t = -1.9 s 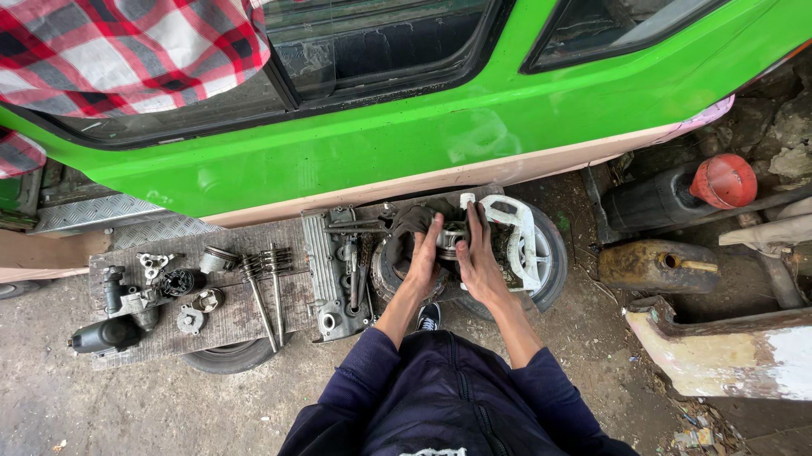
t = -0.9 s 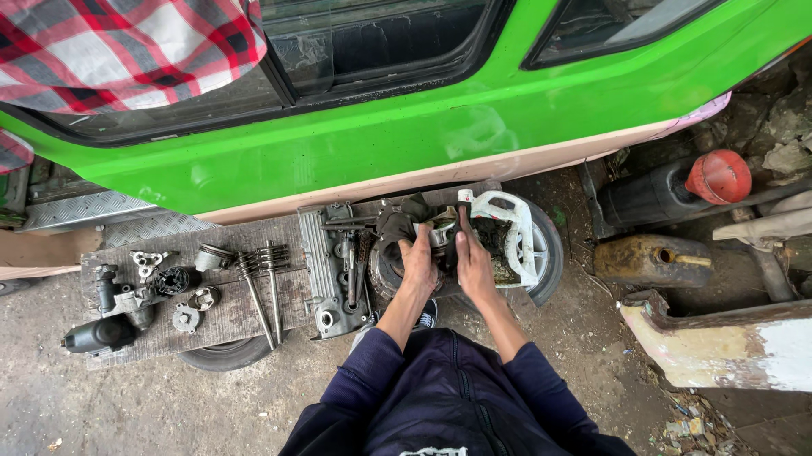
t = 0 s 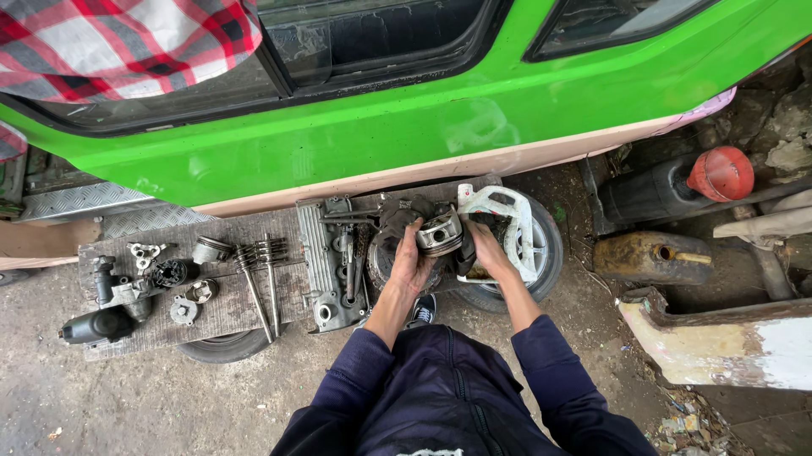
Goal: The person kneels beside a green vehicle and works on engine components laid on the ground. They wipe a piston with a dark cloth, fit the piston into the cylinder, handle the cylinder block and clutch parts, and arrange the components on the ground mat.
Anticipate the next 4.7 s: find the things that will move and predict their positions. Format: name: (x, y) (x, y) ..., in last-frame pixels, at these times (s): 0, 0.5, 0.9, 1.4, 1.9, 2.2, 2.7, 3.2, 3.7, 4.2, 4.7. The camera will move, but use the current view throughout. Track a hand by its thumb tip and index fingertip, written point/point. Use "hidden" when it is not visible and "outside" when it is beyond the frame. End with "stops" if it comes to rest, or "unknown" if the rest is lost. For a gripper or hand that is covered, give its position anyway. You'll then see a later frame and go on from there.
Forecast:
metal piston: (439, 236) (437, 232) (445, 241) (454, 233) (461, 235) (456, 235) (462, 234) (478, 225) (486, 235) (495, 232) (504, 225)
dark cloth: (406, 223) (403, 219) (403, 220) (405, 220) (413, 227) (408, 230) (411, 231) (417, 232) (423, 217) (427, 219) (433, 230)
left hand: (415, 220)/(427, 217) (416, 217)/(416, 223) (430, 219)/(427, 222) (411, 210)/(449, 229) (431, 220)/(455, 221) (420, 217)/(443, 217) (411, 214)/(426, 217) (422, 215)/(446, 219) (461, 235)/(452, 255) (470, 238)/(453, 262) (441, 225)/(464, 233)
right hand: (458, 218)/(453, 204) (435, 260)/(457, 207) (452, 265)/(444, 223) (452, 257)/(468, 221) (461, 261)/(482, 209) (461, 263)/(475, 211) (469, 262)/(480, 222) (477, 250)/(508, 224) (489, 257)/(505, 223) (496, 255)/(520, 223) (506, 250)/(535, 225)

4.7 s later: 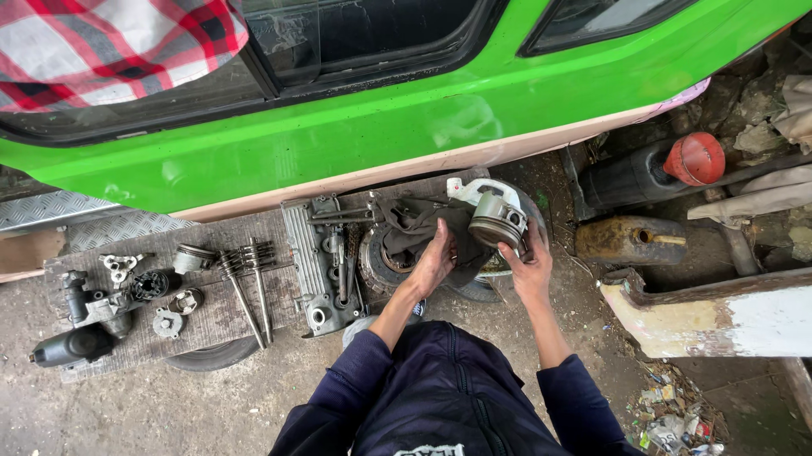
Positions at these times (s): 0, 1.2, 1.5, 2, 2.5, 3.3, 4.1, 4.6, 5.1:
metal piston: (497, 220) (483, 220) (470, 222) (457, 223) (461, 232) (467, 232) (478, 232) (486, 231) (529, 202)
dark cloth: (426, 228) (420, 226) (411, 226) (410, 232) (406, 232) (406, 231) (410, 232) (421, 229) (484, 157)
left hand: (436, 224)/(457, 229) (437, 225)/(455, 221) (424, 212)/(459, 209) (402, 212)/(445, 209) (409, 219)/(447, 217) (415, 219)/(436, 228) (417, 228)/(429, 238) (423, 218)/(429, 228) (479, 105)/(495, 122)
right hand: (501, 246)/(528, 219) (487, 241)/(515, 214) (469, 252)/(490, 219) (471, 248)/(502, 205) (451, 256)/(481, 212) (461, 258)/(491, 223) (475, 238)/(494, 228) (490, 230)/(499, 231) (566, 206)/(520, 195)

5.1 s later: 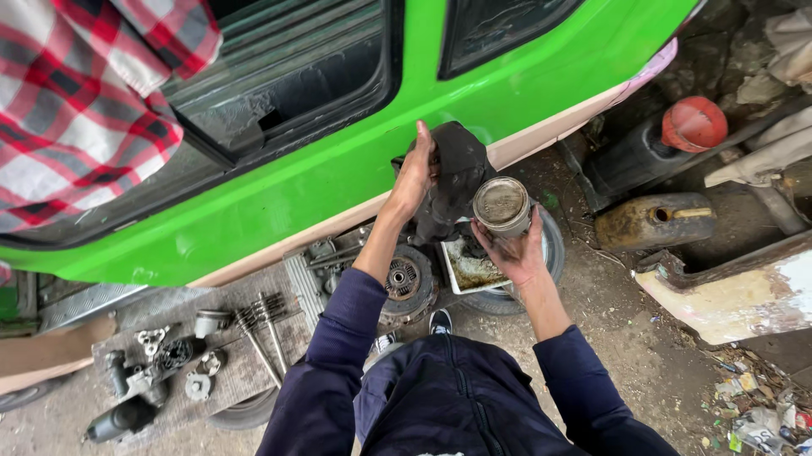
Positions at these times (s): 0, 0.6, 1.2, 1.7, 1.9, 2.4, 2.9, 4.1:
metal piston: (502, 208) (466, 231) (390, 283) (333, 319) (314, 334) (322, 354) (327, 343) (311, 286)
dark cloth: (450, 175) (443, 206) stops
left hand: (417, 131)/(448, 141) (438, 230)/(437, 242) (400, 287)/(367, 291) (360, 332)/(299, 315) (340, 346)/(283, 335) (310, 364)/(316, 356) (306, 352)/(324, 341) (288, 391)/(296, 385)
right hand: (536, 205)/(494, 203) (488, 219)/(458, 233) (408, 277)/(390, 278) (360, 285)/(350, 285) (347, 305)/(350, 301) (326, 364)/(338, 340) (325, 353)/(335, 331) (310, 314)/(309, 264)

